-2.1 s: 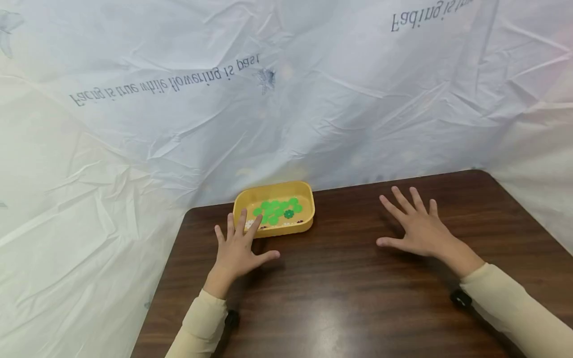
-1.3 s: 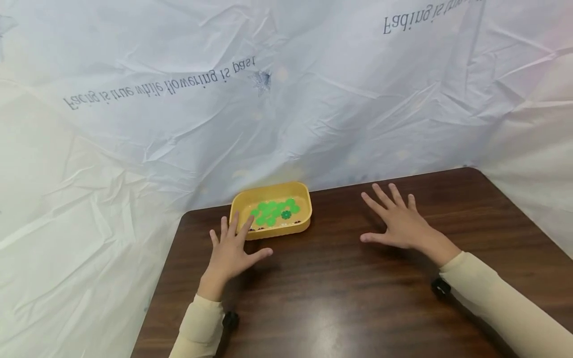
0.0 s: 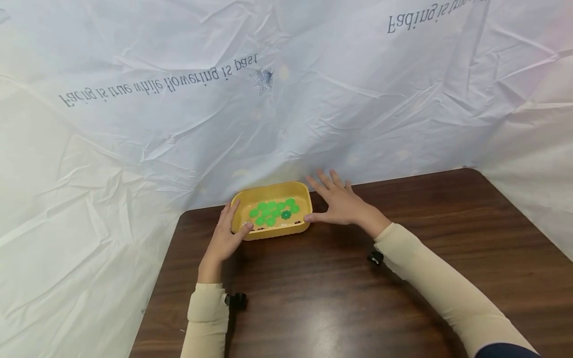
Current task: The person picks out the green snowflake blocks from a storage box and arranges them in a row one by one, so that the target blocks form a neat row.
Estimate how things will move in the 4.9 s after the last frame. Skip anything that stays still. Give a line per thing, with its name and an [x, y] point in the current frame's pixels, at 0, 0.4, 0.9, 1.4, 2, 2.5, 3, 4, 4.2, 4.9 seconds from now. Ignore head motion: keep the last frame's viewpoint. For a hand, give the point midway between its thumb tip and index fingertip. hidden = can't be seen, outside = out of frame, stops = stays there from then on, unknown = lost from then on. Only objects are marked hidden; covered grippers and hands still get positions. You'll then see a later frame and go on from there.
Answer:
dark green snowflake block: [286, 215] [286, 215] [286, 215] [285, 214] [285, 213] [285, 216] [284, 215] [284, 212] [283, 211] [288, 203]

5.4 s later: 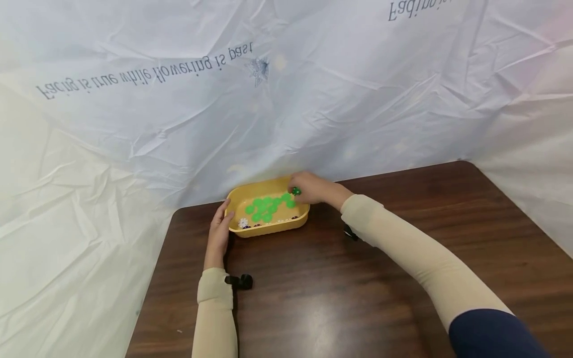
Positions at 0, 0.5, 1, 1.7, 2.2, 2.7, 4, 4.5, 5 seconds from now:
dark green snowflake block: [295, 191] [314, 185] [324, 193] [325, 196] stops
right hand: [293, 196] [312, 192] [324, 199] [323, 202] [289, 196] [292, 209] [281, 210] [283, 205] [291, 199]

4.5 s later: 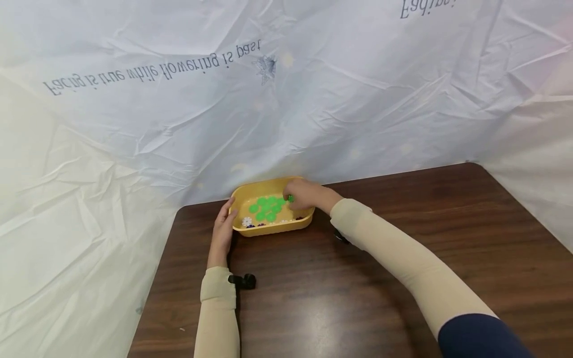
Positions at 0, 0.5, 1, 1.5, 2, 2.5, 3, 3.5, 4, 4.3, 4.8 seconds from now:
light green snowflake block: [291, 199] [298, 192] [309, 189] [324, 187] [337, 189] [339, 191] [341, 195] stops
right hand: [287, 204] [297, 199] [310, 195] [324, 194] [336, 196] [338, 197] [341, 200] [341, 203] [335, 197] [310, 194] [281, 209]

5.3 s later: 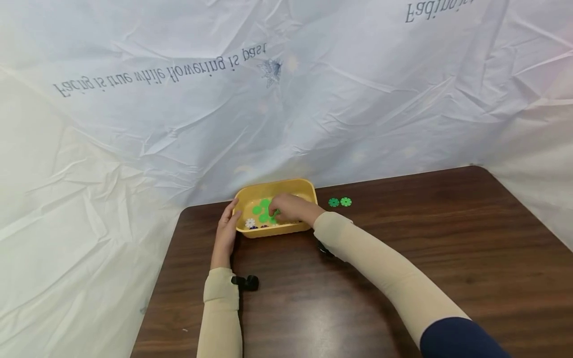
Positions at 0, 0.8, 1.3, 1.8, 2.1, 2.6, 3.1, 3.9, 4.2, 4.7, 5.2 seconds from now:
light green snowflake block: [274, 219] [274, 218] [272, 217] [282, 210] [288, 206] [306, 197] [320, 196] [348, 192] [353, 193] [356, 199] [357, 200]
right hand: [274, 219] [278, 218] [274, 224] [281, 218] [288, 213] [307, 203] [323, 202] [348, 196] [354, 197] [358, 205] [357, 202]

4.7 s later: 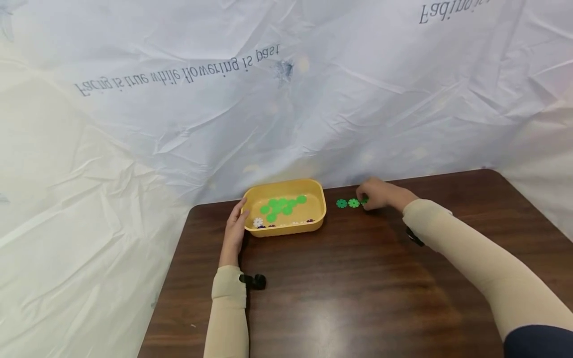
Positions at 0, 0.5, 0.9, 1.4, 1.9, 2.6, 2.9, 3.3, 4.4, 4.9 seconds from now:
light green snowflake block: [287, 211] [287, 211] [287, 211] [287, 211] [289, 210] [288, 210] [289, 209] [292, 205] [327, 198] [348, 197]
right hand: [367, 205] [366, 203] [331, 191] [300, 205] [293, 219] [289, 217] [285, 213] [287, 211] [325, 204] [345, 202]

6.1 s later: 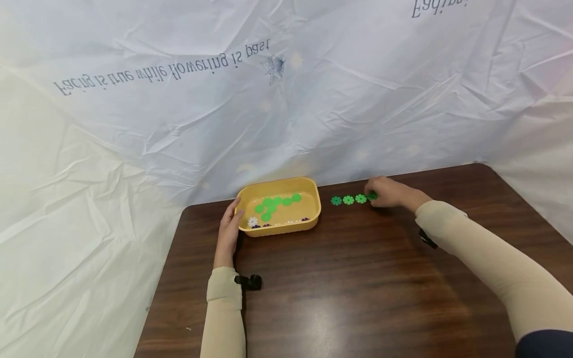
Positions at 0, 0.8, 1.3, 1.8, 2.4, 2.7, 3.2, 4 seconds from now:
right hand: [372, 201] [337, 190] [300, 200] [302, 204] [301, 205] stops

